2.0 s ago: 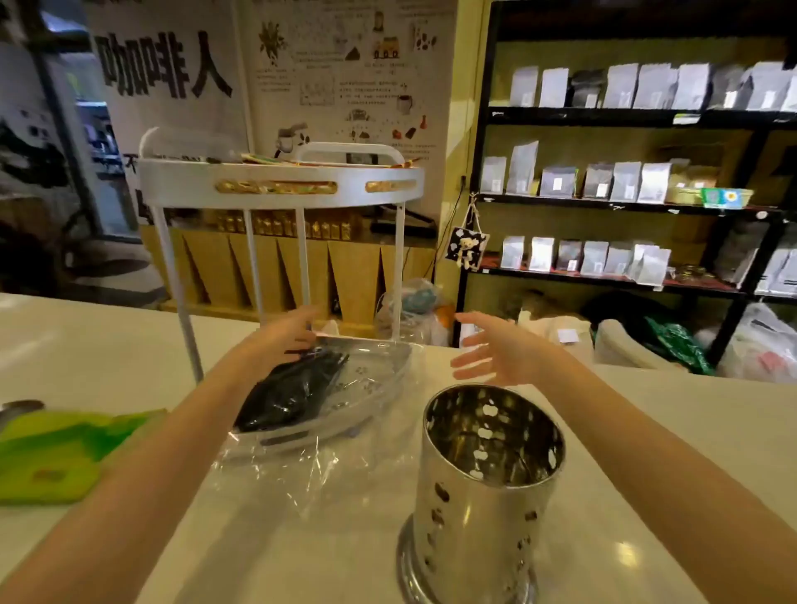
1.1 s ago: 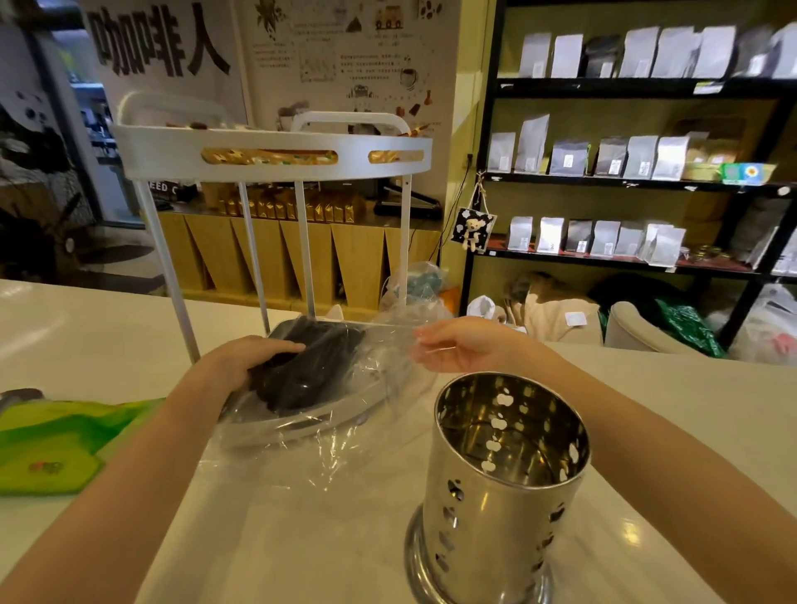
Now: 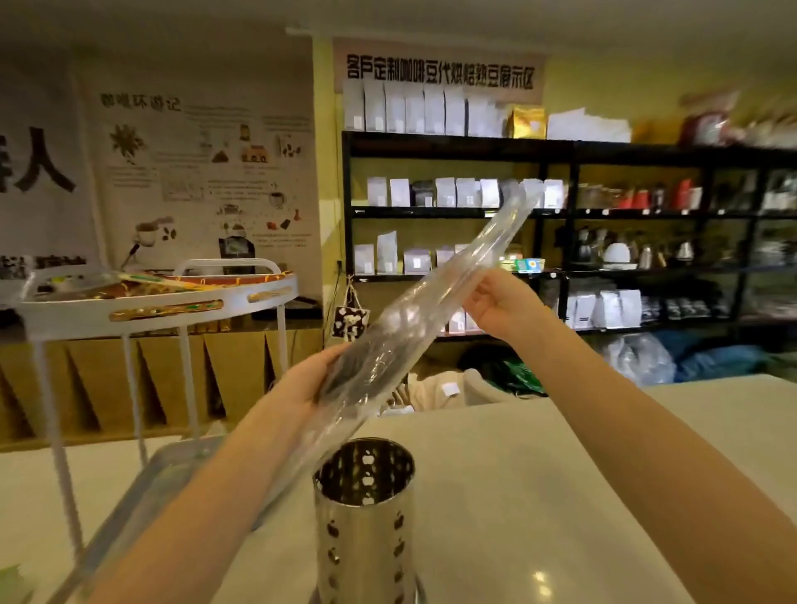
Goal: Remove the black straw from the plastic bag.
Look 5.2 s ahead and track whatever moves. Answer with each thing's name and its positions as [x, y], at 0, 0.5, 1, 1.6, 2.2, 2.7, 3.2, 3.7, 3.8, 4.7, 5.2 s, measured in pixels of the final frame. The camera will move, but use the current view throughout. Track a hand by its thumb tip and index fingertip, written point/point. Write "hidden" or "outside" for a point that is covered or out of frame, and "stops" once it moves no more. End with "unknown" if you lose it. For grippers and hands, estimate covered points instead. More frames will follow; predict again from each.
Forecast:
clear plastic bag: [396, 342] [625, 431] outside [564, 585] [589, 599] [588, 602] outside outside outside [597, 598] outside
bundle of black straws: [364, 371] [530, 432] [532, 558] [494, 546] [507, 554] [501, 556] [509, 560] [511, 559] [516, 559] [527, 571] [527, 571]
left hand: [361, 345]/[372, 351] [529, 424]/[524, 427] [534, 553]/[495, 524] [491, 539]/[446, 509] outside/[508, 575] outside/[512, 589] outside/[509, 588] outside/[516, 599] outside outside outside
right hand: [454, 274]/[454, 270] [658, 347]/[654, 339] [685, 523]/[666, 512] [604, 506]/[606, 489] outside outside outside outside outside outside outside

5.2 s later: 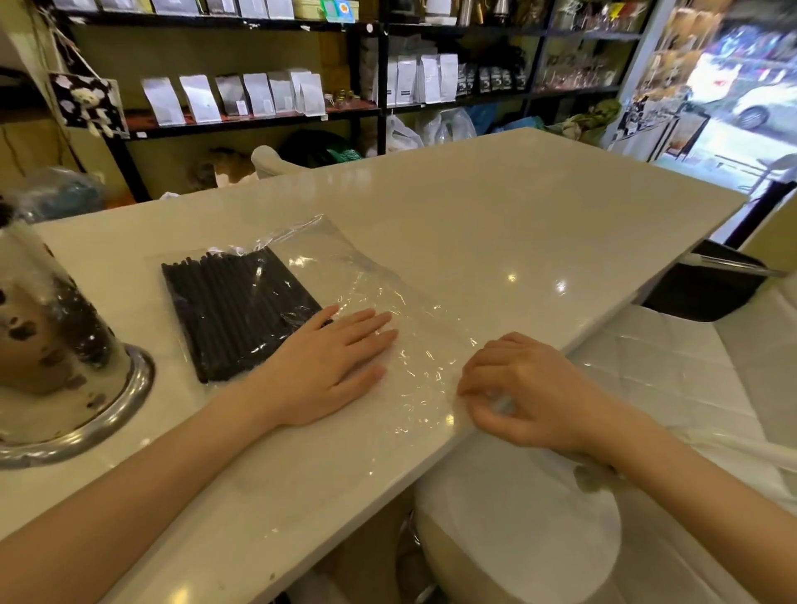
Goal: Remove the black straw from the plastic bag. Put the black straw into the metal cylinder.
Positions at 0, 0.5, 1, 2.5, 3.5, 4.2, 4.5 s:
clear plastic bag: [355, 342] [347, 352] [332, 362] [300, 263] [34, 54] outside outside
bundle of black straws: [237, 313] [252, 297] [249, 305] [207, 282] outside outside outside
left hand: [385, 365]/[401, 325] [283, 309]/[267, 279] [218, 310]/[194, 294] [207, 262]/[261, 277] outside outside outside
right hand: [464, 401]/[470, 407] [366, 276]/[370, 255] [343, 270]/[361, 263] outside/[167, 10] outside outside outside

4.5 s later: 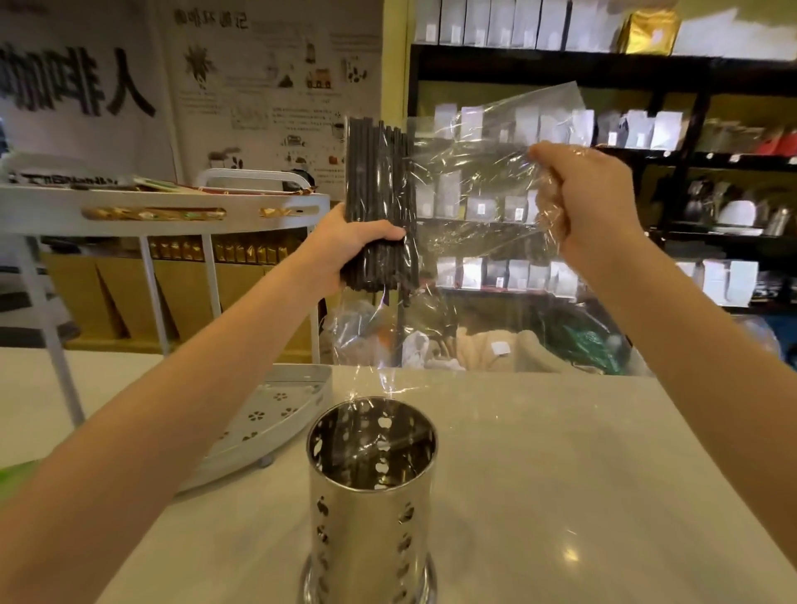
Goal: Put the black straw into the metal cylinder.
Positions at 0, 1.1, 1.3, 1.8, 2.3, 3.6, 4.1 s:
clear plastic bag: [455, 249] [465, 259] [465, 265] [464, 262] [468, 259] [469, 197] [462, 186]
bundle of black straws: [377, 205] [367, 245] [374, 243] [371, 281] [372, 325] [372, 423] [383, 431]
left hand: [407, 234]/[386, 217] [394, 254]/[362, 211] [405, 255]/[371, 208] [396, 260]/[361, 202] [404, 261]/[360, 195] [391, 215]/[350, 132] [374, 193]/[364, 148]
right hand: [534, 149]/[536, 166] [563, 175]/[551, 180] [570, 177]/[565, 182] [571, 178]/[560, 180] [583, 182]/[576, 187] [595, 158]/[586, 163] [592, 152]/[579, 159]

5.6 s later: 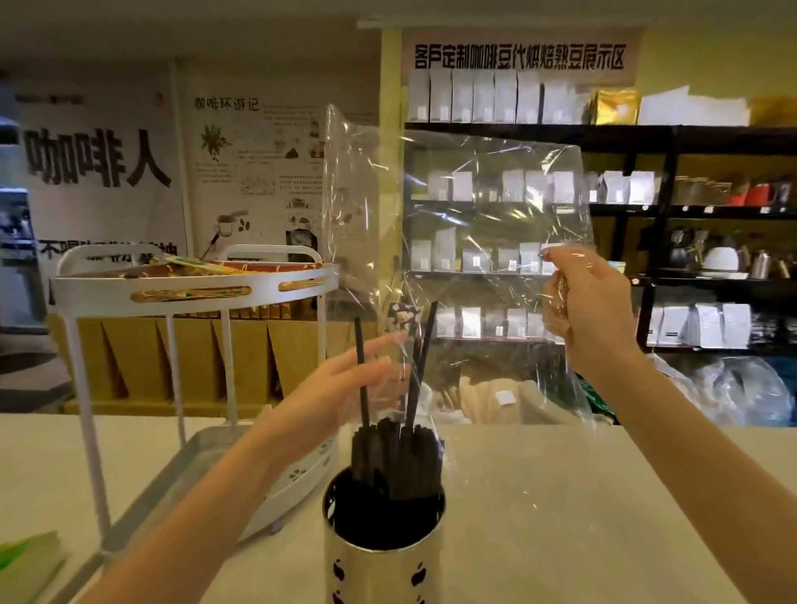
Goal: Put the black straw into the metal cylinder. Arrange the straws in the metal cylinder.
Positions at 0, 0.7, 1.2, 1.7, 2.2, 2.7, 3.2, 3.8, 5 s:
clear plastic bag: [458, 280] [481, 263] [604, 141] outside [732, 510] outside outside outside outside
left hand: [394, 364]/[411, 336] [382, 333]/[426, 304] [433, 202]/[470, 192] [693, 234]/[736, 210] [618, 481]/[583, 410] outside/[524, 538] outside/[524, 587] [593, 510]/[609, 455] [412, 476]/[402, 407]
right hand: [556, 248]/[544, 251] [589, 205]/[577, 214] [746, 92]/[731, 106] outside [781, 377]/outside [667, 529]/[692, 550] [666, 547]/[665, 541] [500, 410]/[480, 397] [403, 458]/[384, 424]

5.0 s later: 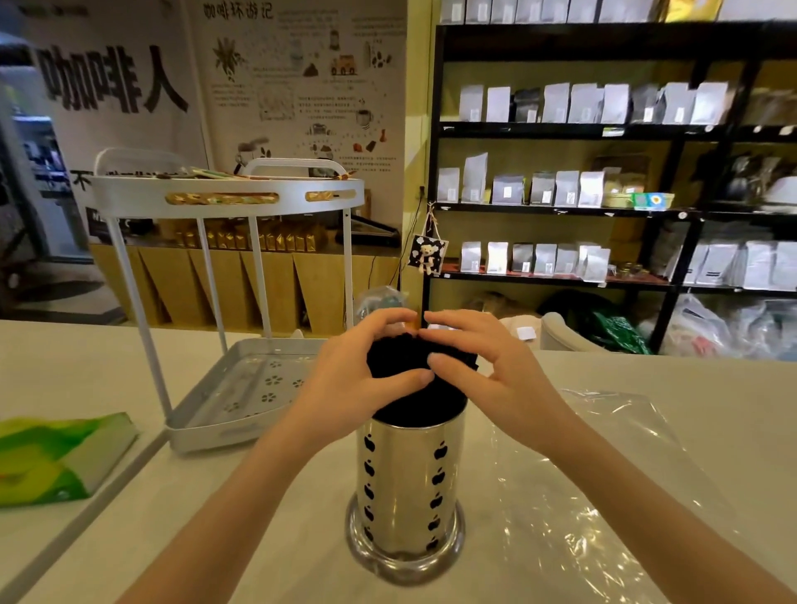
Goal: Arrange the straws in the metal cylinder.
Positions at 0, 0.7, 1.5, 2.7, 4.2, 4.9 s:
bundle of black straws: [413, 380] [420, 380] [414, 398] [428, 405] [416, 399] [412, 396]
single black straw: hidden hidden hidden [477, 353] [464, 393] [517, 253]
left hand: [436, 369]/[429, 307] [429, 358]/[439, 347] [444, 454]/[445, 361] [461, 339]/[490, 342] [422, 352]/[437, 369] [418, 318]/[442, 318]
right hand: [428, 353]/[411, 323] [421, 353]/[413, 347] [443, 416]/[429, 347] [479, 303]/[476, 272] [459, 386]/[447, 364] [601, 155]/[612, 121]

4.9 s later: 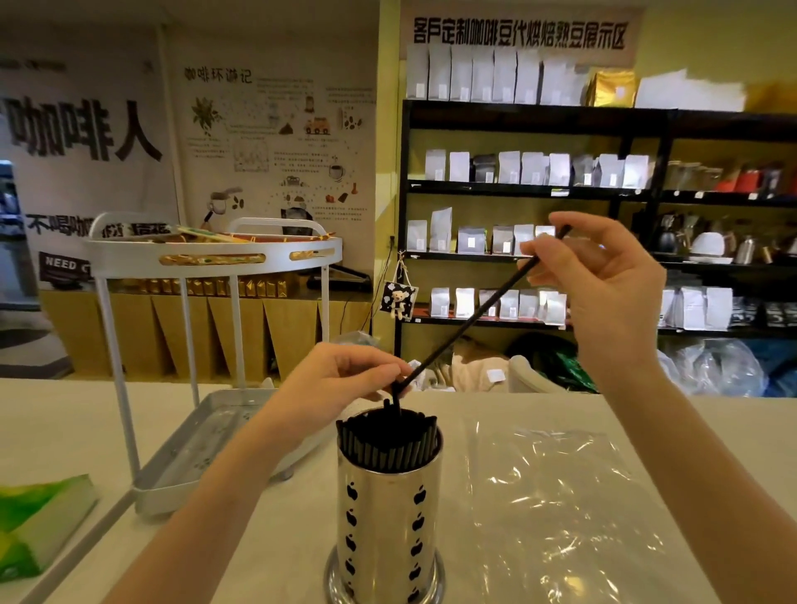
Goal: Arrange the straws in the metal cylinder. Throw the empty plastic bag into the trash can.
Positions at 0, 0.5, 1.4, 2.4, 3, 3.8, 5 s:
bundle of black straws: [390, 441] [390, 441] [390, 441] [390, 441] [390, 441] [395, 440] [370, 432]
single black straw: [479, 311] [457, 311] hidden hidden hidden hidden hidden
single black straw: hidden hidden hidden [461, 378] [386, 300] hidden hidden
left hand: [396, 368]/[418, 368] [377, 319]/[397, 328] [416, 398]/[424, 382] [428, 386]/[446, 371] [316, 272]/[341, 260] [399, 385]/[416, 384] [545, 539]/[518, 494]
right hand: [540, 236]/[546, 211] [547, 283]/[545, 275] [444, 410]/[429, 403] [480, 306]/[472, 287] [490, 331]/[485, 324] [432, 385]/[389, 402] [702, 529]/[691, 508]

